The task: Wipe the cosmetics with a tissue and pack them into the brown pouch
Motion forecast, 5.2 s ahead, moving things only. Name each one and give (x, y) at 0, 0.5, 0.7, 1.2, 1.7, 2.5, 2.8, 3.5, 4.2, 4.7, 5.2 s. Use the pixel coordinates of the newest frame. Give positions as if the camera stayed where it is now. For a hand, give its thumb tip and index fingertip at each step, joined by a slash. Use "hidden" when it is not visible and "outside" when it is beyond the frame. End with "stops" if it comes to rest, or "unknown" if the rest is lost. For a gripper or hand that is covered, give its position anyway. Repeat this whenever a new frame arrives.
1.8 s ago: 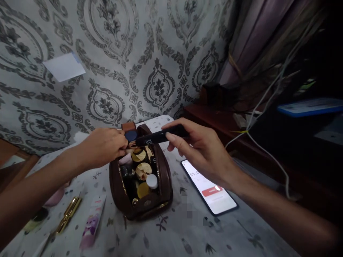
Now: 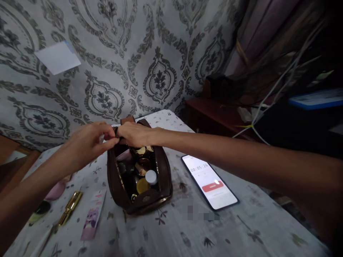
black cosmetic tube: hidden hidden hidden hidden hidden (127, 125) (123, 127) (124, 133) hidden hidden hidden
left hand: (119, 141)/(113, 144) (119, 148)/(113, 156) (117, 145)/(116, 153) (116, 137)/(118, 138) (116, 132)/(118, 134) (111, 137)/(109, 144) (113, 137)/(110, 144) (117, 130)/(117, 132) (119, 135)/(114, 135) (112, 123)/(115, 120) (108, 131)/(110, 127)
right hand: (121, 142)/(120, 143) (123, 140)/(122, 139) (124, 140)/(123, 139) (127, 140)/(126, 138) (126, 138)/(127, 141) (130, 117)/(128, 120) (124, 120)/(124, 126) (125, 129)/(126, 134) (121, 145)/(125, 144) (127, 134)/(127, 137) (130, 140)/(127, 143)

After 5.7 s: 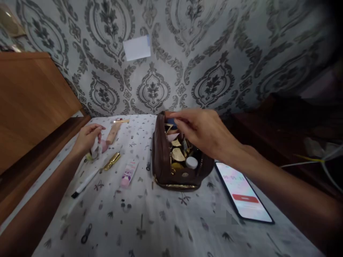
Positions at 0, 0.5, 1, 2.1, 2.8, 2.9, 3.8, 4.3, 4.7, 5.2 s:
gold mascara tube: (111, 161) (111, 161) (111, 161) (110, 162) (123, 177) stops
white tissue: (96, 148) hidden hidden hidden (98, 199) (98, 199) (102, 202) (103, 202) (102, 202) (100, 204)
left hand: (104, 127)/(104, 129) (124, 182)/(126, 168) (124, 186)/(126, 171) (105, 168)/(105, 168) (114, 176)/(118, 170) (115, 179)/(118, 174) (112, 176)/(113, 179) (111, 174)/(108, 184) (113, 176)/(118, 170) (112, 177)/(111, 182)
right hand: (176, 120)/(168, 124) (130, 188)/(125, 186) (127, 187)/(121, 178) (129, 188)/(123, 181) (124, 187)/(126, 182) (125, 187)/(129, 184) (123, 191)/(130, 182) (122, 193)/(128, 183) (124, 190)/(130, 182) (124, 191)/(130, 182)

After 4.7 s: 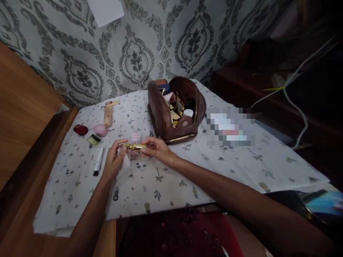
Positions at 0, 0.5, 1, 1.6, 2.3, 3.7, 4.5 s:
gold mascara tube: (136, 146) (135, 147) (135, 147) (135, 149) (142, 153) (175, 150) (175, 137)
white tissue: (125, 162) (124, 163) (125, 163) (124, 164) (139, 161) hidden hidden
left hand: (126, 145)/(127, 141) (125, 145)/(125, 152) (125, 146)/(126, 142) (127, 147)/(127, 152) (138, 141)/(139, 146) (168, 152)/(170, 146) (166, 141)/(178, 129)
right hand: (139, 150)/(142, 146) (140, 150)/(141, 146) (141, 145)/(142, 148) (140, 147)/(141, 148) (148, 161)/(147, 161) (187, 151)/(177, 139) (179, 116)/(185, 118)

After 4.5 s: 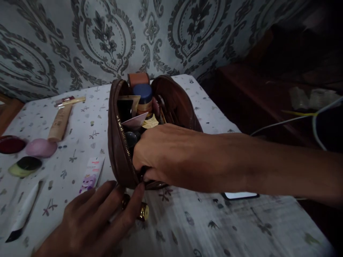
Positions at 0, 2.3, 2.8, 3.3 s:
gold mascara tube: (135, 208) hidden hidden (148, 180)
left hand: (119, 212)/(143, 190) (127, 216)/(148, 190) (130, 221)/(148, 197) (122, 215)/(144, 194)

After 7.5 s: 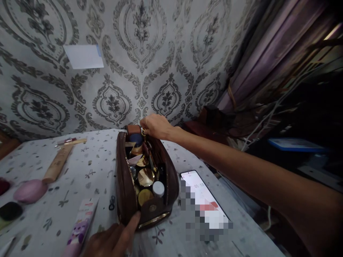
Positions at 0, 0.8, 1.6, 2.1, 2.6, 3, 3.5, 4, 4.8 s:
left hand: (120, 235)/(139, 214) (121, 239)/(139, 213) (119, 240)/(138, 212) (117, 252)/(140, 208) (122, 247)/(139, 205) (124, 244)/(139, 204) outside unknown
right hand: (147, 131)/(145, 130) (145, 132)/(143, 133) (146, 133)/(144, 132) (150, 129)/(149, 121) (146, 138)/(149, 138) (144, 140)/(148, 135) (135, 160)/(131, 146) outside outside

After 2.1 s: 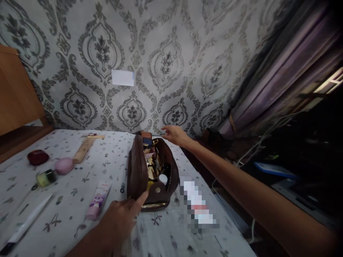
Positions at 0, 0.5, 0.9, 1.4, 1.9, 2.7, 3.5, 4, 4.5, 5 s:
cream-handled makeup brush: (94, 137) (94, 137) (94, 137) (94, 137) (94, 137) (94, 137) (94, 124) (85, 170) (82, 180) (102, 202)
small pink lip gloss: (91, 134) (91, 134) (91, 134) (91, 134) hidden hidden hidden (82, 180) (78, 193) (69, 204)
left hand: (126, 221)/(146, 194) (131, 217)/(147, 190) (132, 216)/(147, 190) (128, 211)/(140, 196) (112, 248)/(129, 237) (76, 137)/(79, 135) (85, 135)/(86, 131) (80, 184)/(77, 187) (72, 199)/(68, 203) (82, 228)/(84, 212)
right hand: (162, 136)/(161, 130) (158, 143)/(159, 143) (156, 144)/(159, 141) (155, 152)/(152, 143) (83, 256)/(70, 239) (92, 223)/(81, 221) (95, 220)/(86, 217) (92, 219)/(87, 214) (91, 216)/(90, 204) (96, 210)/(91, 215)

